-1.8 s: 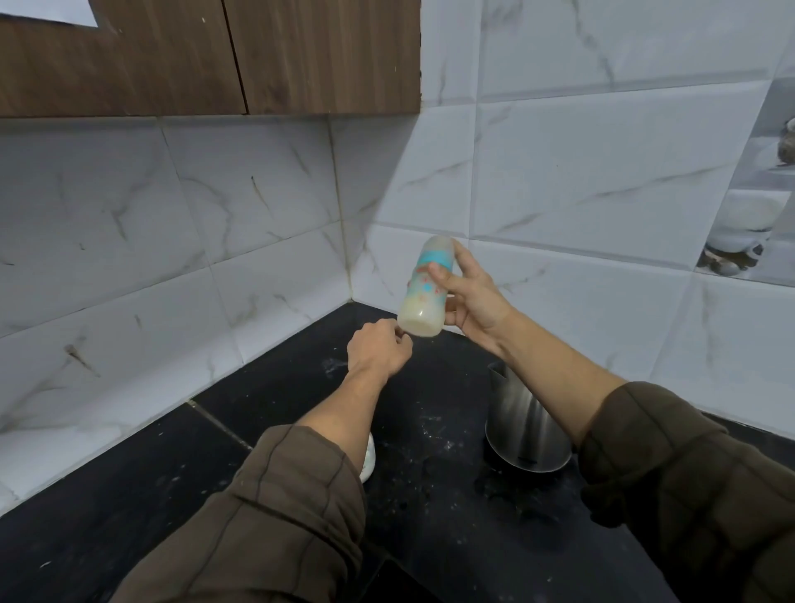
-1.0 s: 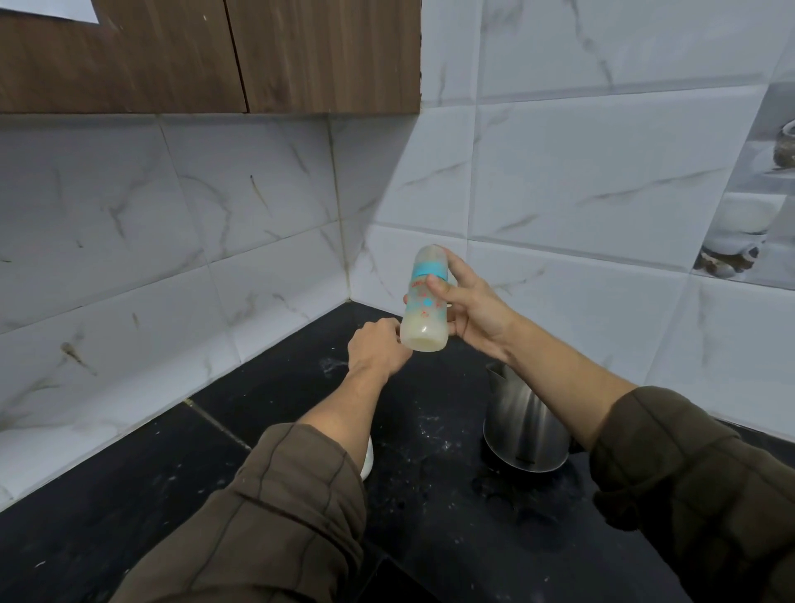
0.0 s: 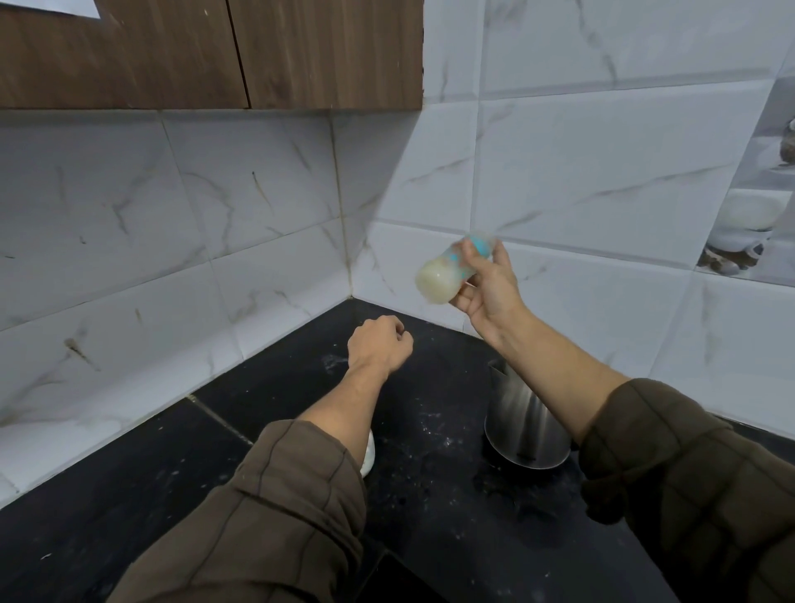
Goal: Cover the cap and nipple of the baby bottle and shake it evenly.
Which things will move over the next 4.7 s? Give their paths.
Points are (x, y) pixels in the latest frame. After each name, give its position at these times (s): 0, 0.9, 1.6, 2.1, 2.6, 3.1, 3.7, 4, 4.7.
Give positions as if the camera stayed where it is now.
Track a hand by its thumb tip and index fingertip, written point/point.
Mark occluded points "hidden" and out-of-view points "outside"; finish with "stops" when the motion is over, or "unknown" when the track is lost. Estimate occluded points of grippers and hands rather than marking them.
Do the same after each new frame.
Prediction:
baby bottle with blue collar: (455, 267) (438, 348) (434, 301) (423, 319) (431, 346) (455, 329) (440, 361) (441, 369) (444, 358)
left hand: (403, 332)/(400, 329) (393, 360)/(391, 361) (389, 358)/(385, 360) (388, 356)/(384, 355) (393, 363)/(389, 363) (395, 380)/(395, 382) (395, 375)/(395, 376) (392, 374)/(393, 374) (386, 371)/(390, 373)
right hand: (456, 245)/(465, 242) (429, 327)/(427, 337) (428, 296)/(446, 261) (415, 321)/(428, 269) (425, 347)/(436, 295) (446, 332)/(468, 291) (437, 352)/(448, 311) (437, 341)/(430, 341) (439, 334)/(436, 335)

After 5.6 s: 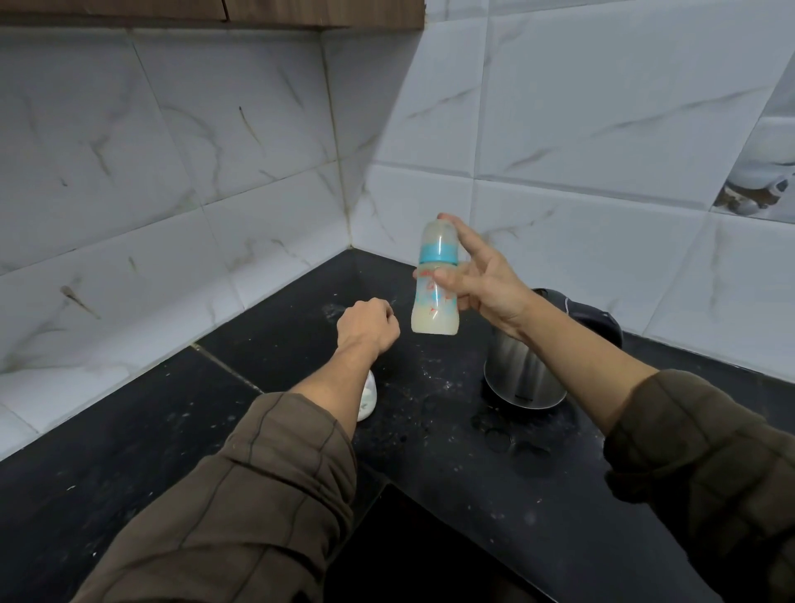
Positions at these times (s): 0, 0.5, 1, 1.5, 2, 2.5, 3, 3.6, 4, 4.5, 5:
baby bottle with blue collar: (437, 279) (454, 253) (441, 283) (445, 284) (440, 301) (432, 299) (447, 246) (427, 293) (436, 296) (458, 281) (440, 314)
right hand: (430, 276)/(441, 222) (442, 255)/(468, 208) (436, 280)/(449, 227) (449, 259)/(454, 251) (443, 270)/(439, 273) (436, 268)/(436, 257) (440, 243)/(463, 195) (422, 294)/(426, 230) (430, 292)/(440, 240) (459, 262)/(463, 251) (438, 284)/(431, 286)

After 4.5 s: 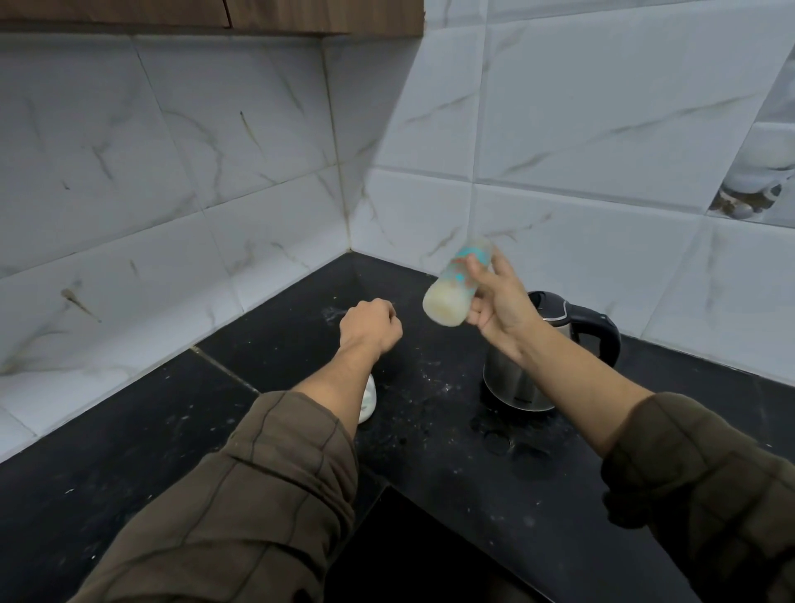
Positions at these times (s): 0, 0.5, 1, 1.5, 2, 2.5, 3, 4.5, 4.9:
baby bottle with blue collar: (457, 283) (439, 316) (438, 326) (444, 300) (457, 261) (438, 291) (452, 278) (453, 274) (449, 260)
right hand: (458, 265)/(462, 254) (437, 286)/(431, 289) (430, 298)/(422, 290) (443, 272)/(440, 276) (455, 249)/(462, 231) (436, 282)/(440, 240) (457, 256)/(460, 247) (457, 250)/(463, 238) (449, 250)/(461, 218)

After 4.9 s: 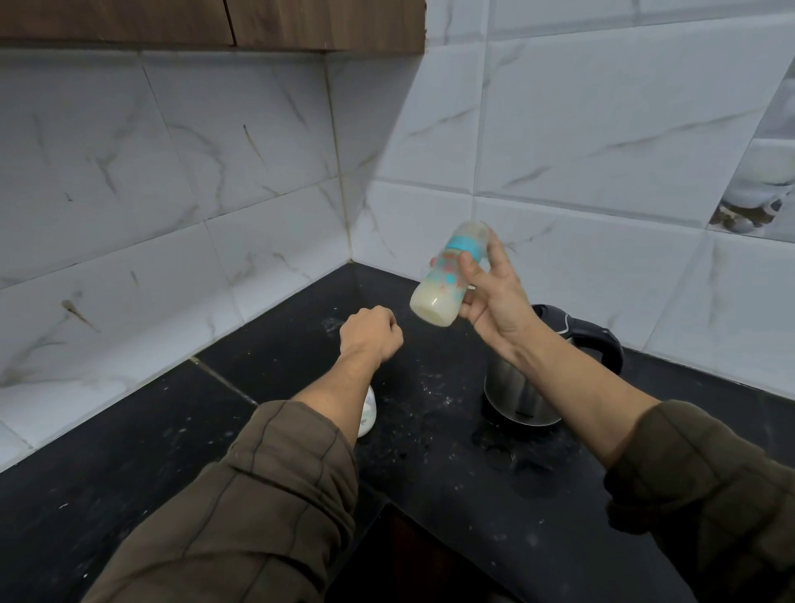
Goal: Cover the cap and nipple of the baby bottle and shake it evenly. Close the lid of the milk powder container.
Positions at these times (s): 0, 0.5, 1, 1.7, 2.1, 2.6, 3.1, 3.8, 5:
baby bottle with blue collar: (450, 275) (442, 305) (444, 391) (443, 413) stops
round lavender jar lid: hidden hidden hidden (356, 381) (356, 381) (350, 383) (351, 362) (335, 349) (347, 382)
left hand: (391, 324)/(388, 328) (389, 329)/(389, 330) (383, 341)/(386, 343) (358, 333)/(360, 326) (309, 338)/(310, 329) (295, 349)/(297, 342) (298, 344)/(300, 338) (311, 368)/(315, 362) (362, 422)/(343, 393)
right hand: (450, 264)/(462, 232) (433, 313)/(458, 266) (431, 402)/(447, 364) (419, 351)/(442, 332) (357, 354)/(363, 338) (335, 384)/(354, 362) (328, 359)/(342, 341) (326, 366)/(352, 353) (329, 402)/(360, 370)

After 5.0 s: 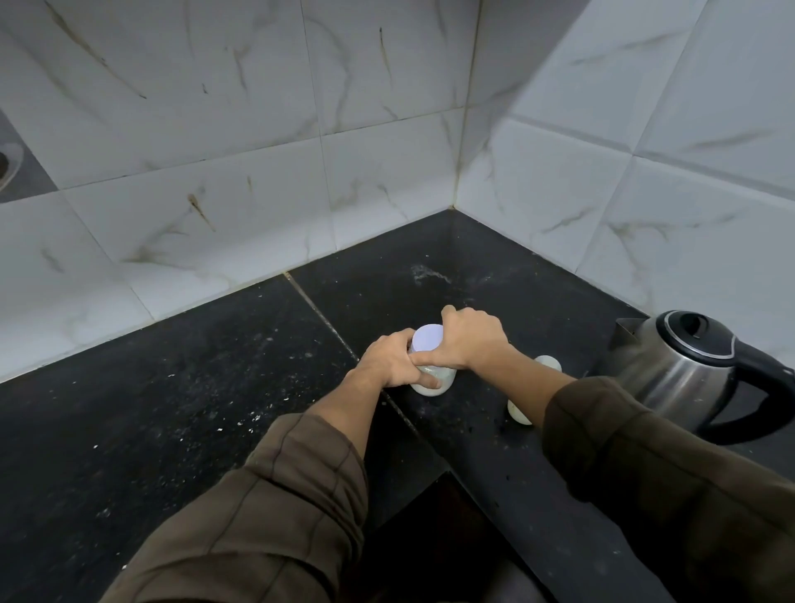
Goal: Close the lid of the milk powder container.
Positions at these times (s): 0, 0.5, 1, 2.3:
glass milk powder jar: (431, 372) (430, 369) (431, 369) (518, 347)
round lavender jar lid: (431, 339) (429, 339) (430, 337) (523, 320)
left hand: (440, 385)/(424, 349) (438, 383)/(422, 349) (441, 380)/(421, 347) (484, 330)/(466, 288)
right hand: (412, 356)/(449, 332) (424, 357)/(428, 322) (420, 357)/(443, 334) (507, 325)/(535, 312)

